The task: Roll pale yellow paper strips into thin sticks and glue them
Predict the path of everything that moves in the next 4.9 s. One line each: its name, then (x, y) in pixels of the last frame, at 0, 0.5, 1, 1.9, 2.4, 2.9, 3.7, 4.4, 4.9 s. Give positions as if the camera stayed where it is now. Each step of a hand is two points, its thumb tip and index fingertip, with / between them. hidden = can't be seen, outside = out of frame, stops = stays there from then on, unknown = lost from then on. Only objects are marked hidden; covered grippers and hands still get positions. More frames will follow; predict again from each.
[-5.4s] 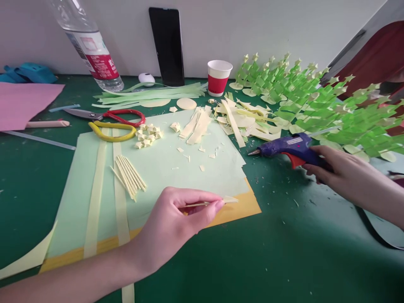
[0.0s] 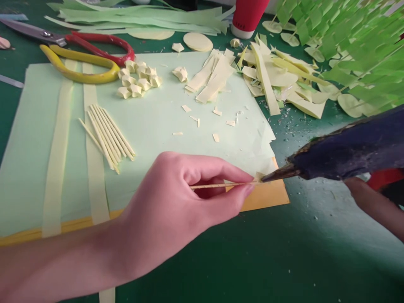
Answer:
left hand: (248, 200)/(283, 193) (248, 193)/(287, 186) (249, 194)/(261, 197) unknown

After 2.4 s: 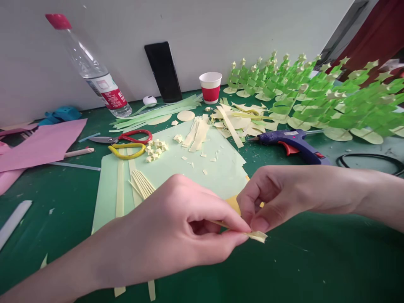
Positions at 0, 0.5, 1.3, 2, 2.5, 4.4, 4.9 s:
pale yellow rolled paper stick: (232, 228) (237, 226) (252, 238) (253, 233) (244, 227) (239, 192) (240, 202)
left hand: (240, 236)/(241, 255) (238, 234)/(243, 253) (250, 238)/(238, 251) (252, 229)/(228, 250) (251, 218)/(230, 249) (254, 191)/(246, 219) (260, 196)/(246, 227)

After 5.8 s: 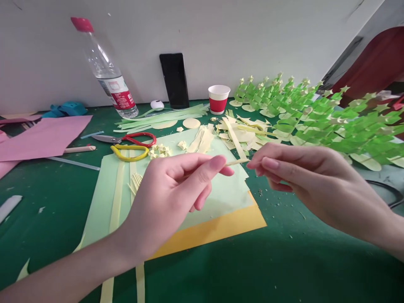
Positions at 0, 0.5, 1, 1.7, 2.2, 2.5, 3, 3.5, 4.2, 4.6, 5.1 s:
pale yellow rolled paper stick: (226, 165) (243, 184) (239, 184) (247, 195) (234, 182) (235, 182) (230, 172) (228, 172) (231, 171) (244, 191) (246, 196)
left hand: (222, 157)/(224, 194) (246, 177)/(230, 231) (239, 174)/(231, 235) (252, 183)/(244, 244) (240, 174)/(226, 236) (237, 173)/(229, 233) (229, 167)/(222, 227) (226, 164)/(223, 221) (229, 170)/(230, 207) (240, 193)/(252, 200) (246, 197)/(249, 204)
right hand: (257, 162)/(248, 175) (247, 193)/(245, 191) (266, 164)/(270, 174) (261, 194)/(261, 210) (262, 146)/(273, 174) (256, 152)/(251, 172) (250, 194)/(264, 185) (241, 172)/(244, 179) (244, 167)/(232, 165) (250, 178)/(248, 203) (250, 211)/(264, 231)

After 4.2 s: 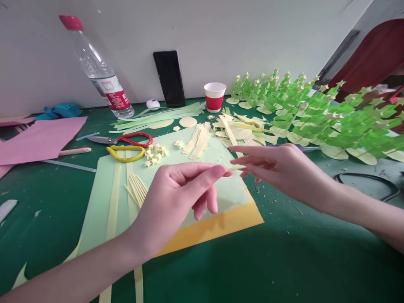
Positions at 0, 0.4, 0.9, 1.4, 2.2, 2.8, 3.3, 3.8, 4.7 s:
pale yellow rolled paper stick: (226, 169) (238, 189) (240, 194) (239, 193) (241, 195) (233, 179) (253, 176) (224, 156) (243, 172)
left hand: (223, 168)/(224, 206) (235, 191)/(246, 198) (239, 195)/(243, 202) (235, 191)/(241, 208) (240, 195)/(243, 215) (229, 178)/(236, 215) (228, 176)/(213, 225) (206, 156)/(191, 192) (225, 165)/(225, 206)
right hand: (240, 164)/(228, 163) (244, 175)/(243, 200) (243, 208)/(258, 228) (239, 201)/(240, 215) (248, 208)/(255, 222) unknown

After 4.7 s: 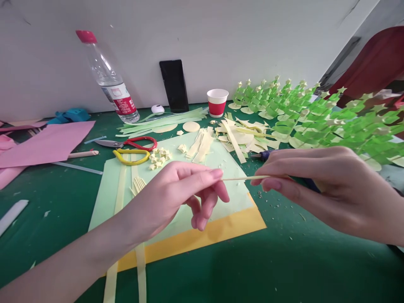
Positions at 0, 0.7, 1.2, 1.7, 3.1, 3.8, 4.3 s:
pale yellow rolled paper stick: (245, 178) (246, 177) (247, 181) (249, 182) (251, 178) (238, 210) (249, 199)
left hand: (228, 170)/(229, 210) (226, 186)/(228, 201) (236, 185)/(228, 193) (230, 181)/(222, 206) (222, 173)/(216, 207) (246, 215)/(259, 227) (239, 202)/(249, 228)

